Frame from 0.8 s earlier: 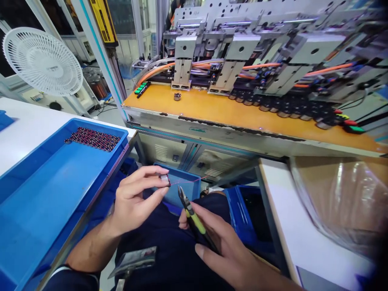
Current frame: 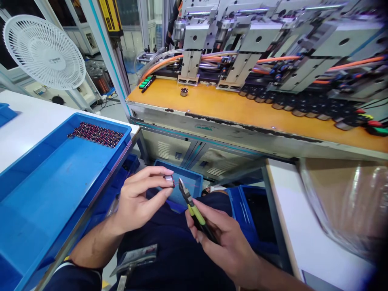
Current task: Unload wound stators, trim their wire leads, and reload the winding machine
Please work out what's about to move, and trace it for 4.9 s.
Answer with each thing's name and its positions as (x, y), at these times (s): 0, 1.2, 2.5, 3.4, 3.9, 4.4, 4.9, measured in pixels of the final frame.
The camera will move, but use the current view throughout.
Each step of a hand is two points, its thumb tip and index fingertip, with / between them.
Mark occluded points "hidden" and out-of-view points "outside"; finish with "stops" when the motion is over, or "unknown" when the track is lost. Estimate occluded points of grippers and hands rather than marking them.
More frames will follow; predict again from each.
green-handled wire cutters: (195, 212) (196, 228) (196, 210) hidden hidden (218, 90) (216, 95)
small wound stator: (169, 180) (167, 192) (160, 189) (70, 160) (72, 139) hidden hidden
left hand: (167, 192)/(175, 184) (163, 201)/(164, 196) (158, 201)/(151, 188) (77, 156)/(77, 156) (76, 138)/(71, 137) unknown
right hand: (194, 226)/(183, 199) (211, 268)/(205, 219) (204, 244)/(192, 204) unknown

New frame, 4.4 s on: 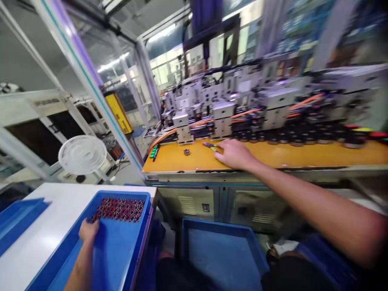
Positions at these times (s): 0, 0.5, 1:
small wound stator: (187, 152) (184, 154) (203, 216)

